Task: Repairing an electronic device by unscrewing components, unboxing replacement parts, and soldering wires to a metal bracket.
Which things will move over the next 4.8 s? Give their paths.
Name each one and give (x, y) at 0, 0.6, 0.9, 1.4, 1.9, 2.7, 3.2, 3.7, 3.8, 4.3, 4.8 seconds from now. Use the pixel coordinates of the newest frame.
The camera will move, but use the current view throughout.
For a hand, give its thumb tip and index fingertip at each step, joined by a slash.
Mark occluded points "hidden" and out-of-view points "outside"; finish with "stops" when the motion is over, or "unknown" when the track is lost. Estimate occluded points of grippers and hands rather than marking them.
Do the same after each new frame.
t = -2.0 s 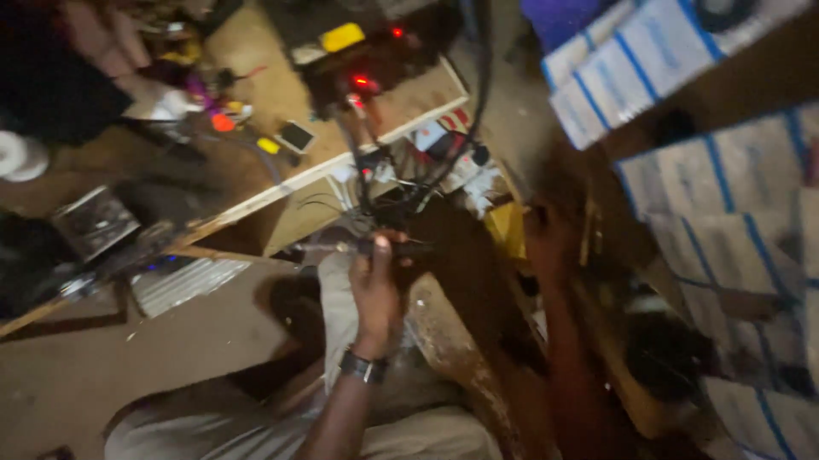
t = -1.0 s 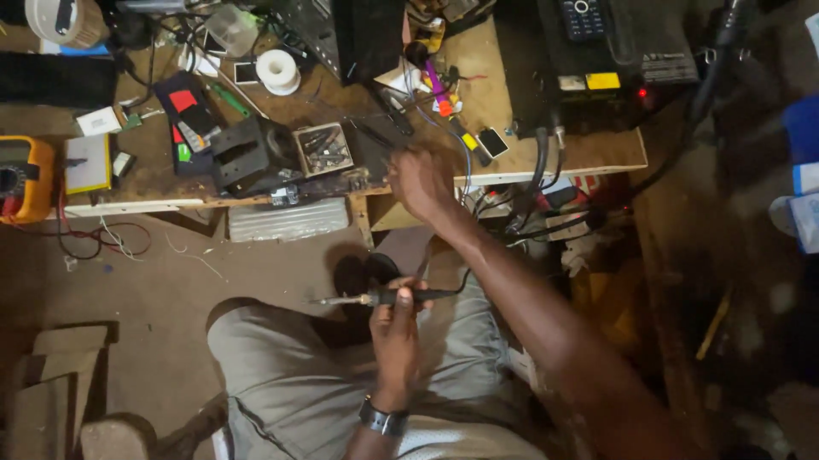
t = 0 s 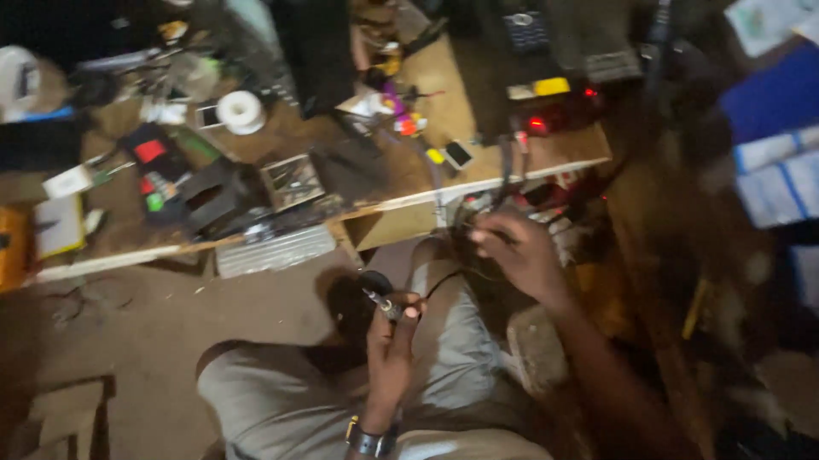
soldering iron: (389, 308) (576, 261) (581, 255) (567, 265) (579, 262) (575, 256) (581, 254) (584, 257) stops
thin metal blade: hidden (649, 238) (648, 242) (628, 237) (625, 242) (627, 232) stops
left hand: (412, 310)/(418, 301) (565, 275)/(549, 280) (558, 271)/(544, 271) (554, 274)/(547, 276) (569, 272)/(563, 277) (570, 279)/(558, 274) (576, 273)/(561, 270) (575, 265)/(569, 265) stops
right hand: (478, 236)/(476, 234) (663, 259)/(666, 250) (659, 249)/(663, 239) (647, 242)/(644, 241) (644, 237)/(642, 238) (647, 236)/(645, 237) (649, 236)/(647, 240) (643, 241)/(638, 242) (643, 241)/(639, 238) (645, 238)/(643, 242) (641, 242)/(638, 248)

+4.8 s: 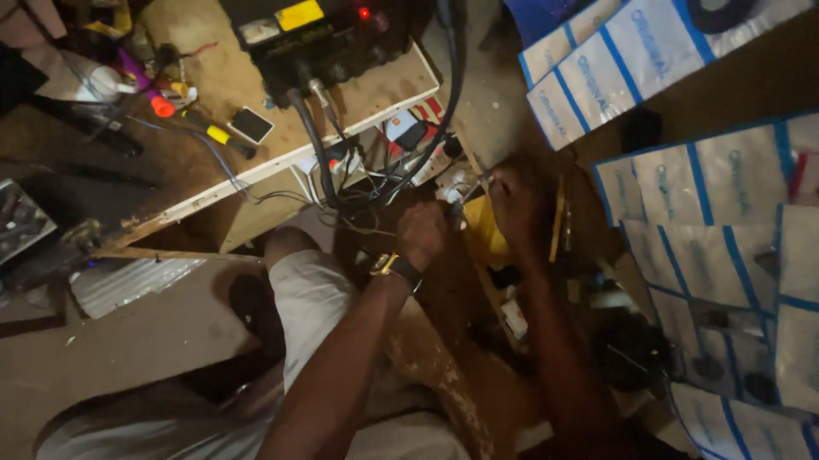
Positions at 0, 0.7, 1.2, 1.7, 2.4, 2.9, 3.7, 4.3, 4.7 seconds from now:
soldering iron: (456, 204) (449, 201) (451, 200) (449, 203) (446, 182) (357, 180) (411, 203) (414, 212) (406, 208)
left hand: (440, 216)/(442, 222) (442, 219)/(435, 216) (446, 213)/(433, 214) (450, 215)/(439, 214) (446, 183)/(451, 189) (376, 177)/(367, 182) (214, 346)/(223, 342) (232, 293)/(241, 293) (229, 341)/(237, 338)
right hand: (496, 180)/(495, 187) (505, 175)/(503, 170) (497, 168)/(495, 169) (497, 166)/(496, 176) (532, 162)/(533, 150) (434, 251)/(430, 272) (455, 225)/(442, 208) (457, 239)/(446, 213) (438, 239)/(432, 215)

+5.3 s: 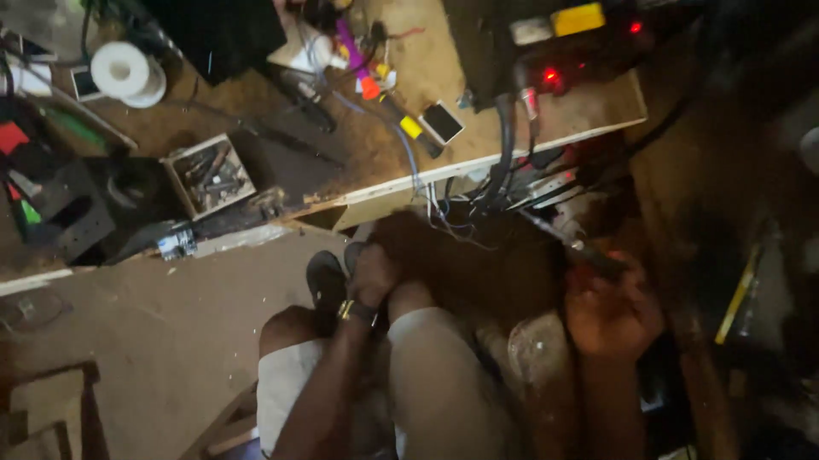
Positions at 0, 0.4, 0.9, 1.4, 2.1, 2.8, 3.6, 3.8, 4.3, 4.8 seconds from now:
soldering iron: (582, 249) (562, 238) (579, 236) (579, 241) (563, 324) (571, 365) (565, 353) (612, 374) (601, 411) (592, 404)
white spool of solder wire: (127, 73) (127, 73) (130, 60) (69, 21) (386, 393) (501, 428) (481, 418) (480, 393) (511, 388) (509, 387)
left hand: (390, 255)/(388, 262) (366, 298)/(368, 291) (115, 70)/(97, 39) (85, 45)/(42, 31) (411, 412)/(372, 369) outside/(497, 397) (509, 442)/(471, 391) (503, 417)/(468, 371) (525, 410)/(500, 368) (527, 408)/(497, 367)
right hand: (630, 277)/(621, 256) (612, 259)/(601, 237) (623, 268)/(611, 250) (622, 272)/(613, 250) (581, 380)/(576, 345) (562, 431)/(573, 406) (572, 419)/(580, 375) (637, 423)/(624, 376) (635, 437)/(624, 416) (621, 423)/(612, 407)

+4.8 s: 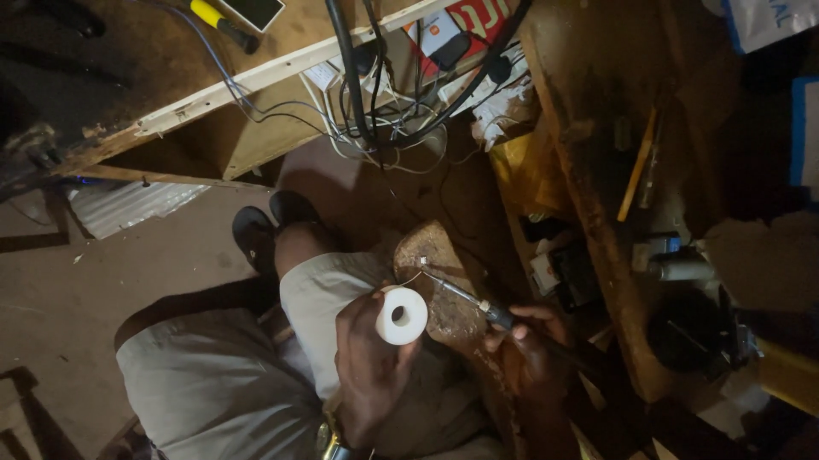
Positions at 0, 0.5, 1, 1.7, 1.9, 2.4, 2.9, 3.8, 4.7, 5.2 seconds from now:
white spool of solder wire: (401, 316) (403, 317) (403, 322) (446, 346) (446, 344) (441, 353) (437, 362) (435, 359) stops
left hand: (415, 333)/(378, 298) (416, 331)/(380, 300) (419, 338)/(388, 294) (458, 363)/(441, 314) (461, 363)/(444, 314) (455, 374)/(435, 320) (446, 385)/(436, 333) (440, 380)/(430, 331) stops

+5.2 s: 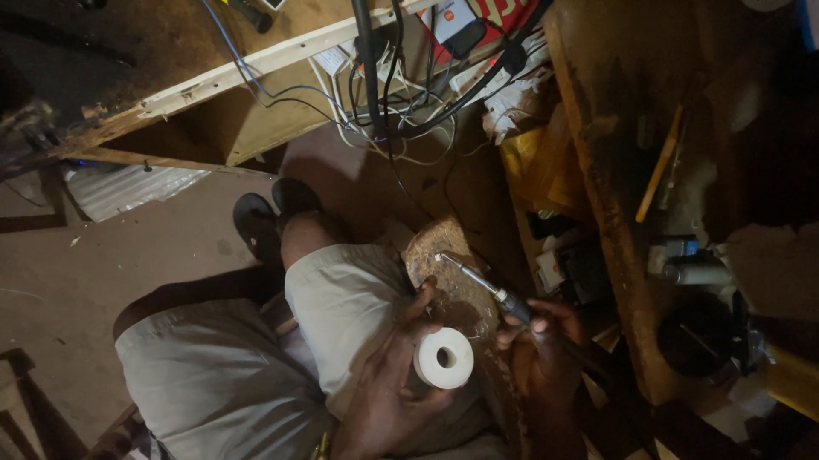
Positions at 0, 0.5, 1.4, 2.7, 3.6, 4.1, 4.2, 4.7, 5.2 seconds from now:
white spool of solder wire: (443, 358) (444, 358) (443, 358) (443, 357) (443, 358) (443, 358) (443, 358) (443, 359) (395, 352)
left hand: (452, 381)/(442, 329) (448, 387)/(441, 329) (451, 382)/(441, 328) (452, 381)/(442, 328) (450, 385)/(441, 329) (448, 382)/(441, 329) (448, 382)/(442, 327) (448, 380)/(443, 326) (401, 374)/(381, 326)

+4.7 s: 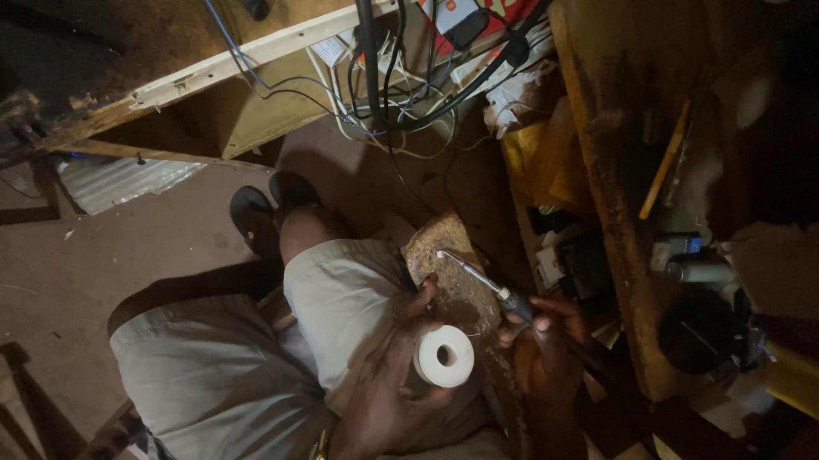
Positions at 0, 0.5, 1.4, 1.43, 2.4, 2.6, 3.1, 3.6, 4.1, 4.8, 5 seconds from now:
soldering iron: (512, 300) (522, 300) (529, 283) (529, 283) (552, 292) (530, 282) (535, 297) (512, 304) (513, 311) (514, 326) (523, 327)
white spool of solder wire: (444, 356) (396, 350) outside outside hidden hidden hidden hidden hidden hidden hidden
left hand: (449, 378)/(444, 323) (401, 371)/(381, 324) outside outside unknown
right hand: (543, 320)/(537, 304) (555, 323)/(547, 305) (564, 311)/(560, 288) (564, 311)/(560, 287) (593, 323)/(580, 297) (568, 311)/(560, 290) (568, 321)/(557, 299) (527, 327)/(534, 309) (534, 338)/(539, 320) (532, 347)/(536, 335) (546, 349)/(544, 336)

